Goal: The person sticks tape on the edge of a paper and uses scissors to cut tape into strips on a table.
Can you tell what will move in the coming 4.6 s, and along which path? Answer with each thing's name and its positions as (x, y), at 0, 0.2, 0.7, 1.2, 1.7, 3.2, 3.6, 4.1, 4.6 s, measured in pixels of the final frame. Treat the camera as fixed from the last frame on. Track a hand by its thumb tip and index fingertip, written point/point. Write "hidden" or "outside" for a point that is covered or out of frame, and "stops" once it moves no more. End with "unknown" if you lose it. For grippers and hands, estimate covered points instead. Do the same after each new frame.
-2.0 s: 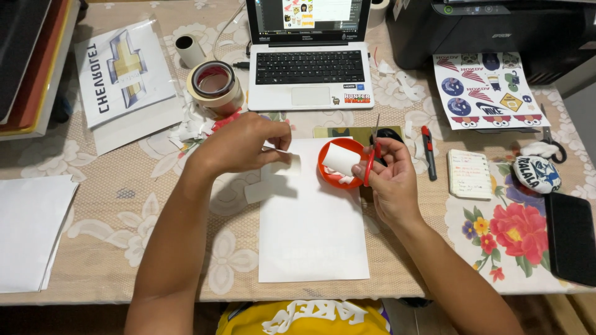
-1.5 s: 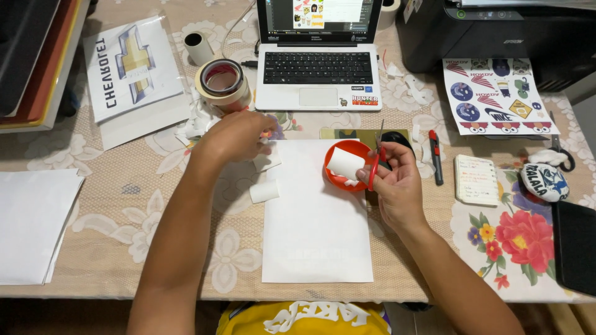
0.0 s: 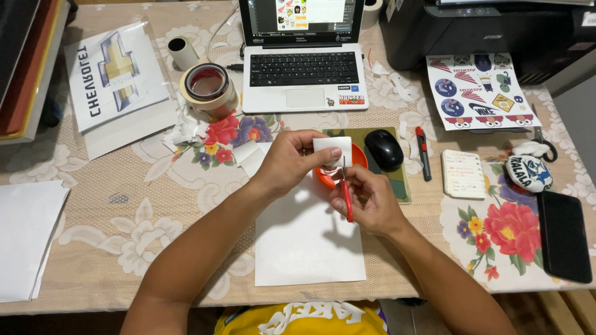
red-handled scissors: (346, 186) (346, 186) (343, 182) (342, 182) (346, 175) (347, 179) (347, 179) (348, 174) (348, 180)
left hand: (338, 152)/(339, 144) (338, 152)/(339, 145) (337, 151)/(336, 142) (337, 157)/(337, 149) (339, 165)/(340, 156) (331, 152)/(332, 147) (334, 158)/(336, 152) (333, 166)/(337, 157) (336, 156)/(334, 151)
right hand: (332, 204)/(334, 182) (331, 204)/(333, 182) (331, 199)/(335, 183) (329, 199)/(332, 184) (329, 189)/(333, 179) (335, 193)/(333, 185) stops

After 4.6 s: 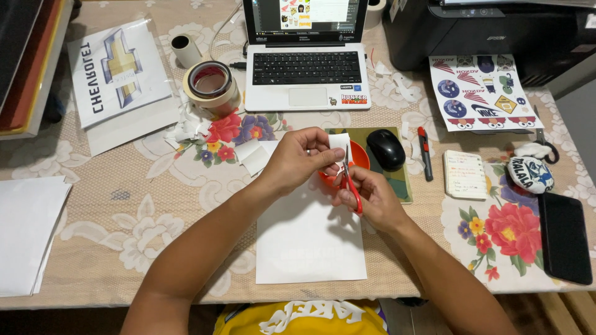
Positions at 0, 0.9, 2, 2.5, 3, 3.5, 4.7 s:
white tape piece: (339, 145) (339, 147) (334, 140) (333, 137) (334, 134) (344, 146) (346, 146)
left hand: (337, 155)/(336, 150) (339, 157)/(334, 152) (331, 147)/(335, 144) (329, 141)/(336, 142) (329, 138)/(332, 138) (338, 152)/(340, 146) (340, 152)/(342, 144)

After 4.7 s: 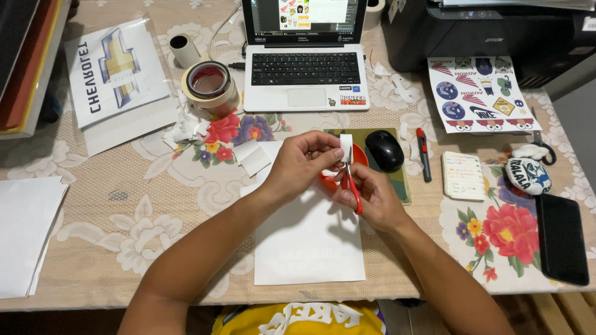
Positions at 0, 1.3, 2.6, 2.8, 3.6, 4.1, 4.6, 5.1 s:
red-handled scissors: (351, 181) (353, 173) (394, 163) (394, 160) (351, 176) (345, 173) (344, 174) (346, 188)
white tape piece: (255, 161) (255, 161) (255, 161) (255, 161) (261, 160) (322, 185) (318, 181) (328, 149)
left hand: (339, 153)/(341, 144) (340, 163)/(343, 152) (328, 154)/(338, 152) (317, 142)/(329, 143) (255, 157)/(261, 150) (314, 196)/(328, 162) (321, 189)/(318, 182) (324, 151)/(327, 145)
right hand: (338, 193)/(334, 179) (337, 185)/(342, 177) (388, 173)/(375, 161) (390, 169)/(376, 157) (340, 191)/(336, 172) (328, 192)/(346, 158) (338, 189)/(351, 157) (331, 209)/(333, 181)

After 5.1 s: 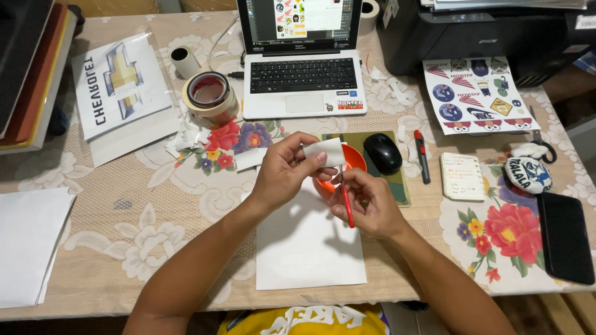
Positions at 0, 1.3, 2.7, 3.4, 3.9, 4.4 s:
white tape piece: (323, 154) (326, 160) (324, 157) (326, 168) (325, 149) (330, 152)
left hand: (320, 156)/(323, 149) (326, 162)/(332, 154) (326, 162)/(323, 147) (331, 176)/(328, 157) (322, 151)/(319, 137) (325, 157)/(325, 141)
right hand: (330, 212)/(332, 185) (328, 206)/(331, 190) (329, 207)/(329, 195) (328, 200)/(332, 190) (330, 203)/(333, 168) (333, 201)/(337, 164)

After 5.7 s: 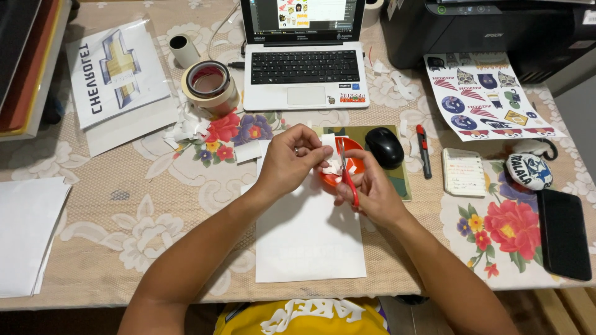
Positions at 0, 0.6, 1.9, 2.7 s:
red-handled scissors: (346, 176) (341, 180) (344, 174) (359, 169)
white tape piece: (329, 145) (330, 150) (332, 161) hidden
right hand: (338, 188)/(345, 156) (330, 196)/(339, 154) (333, 190)/(343, 153) (349, 176)/(353, 142)

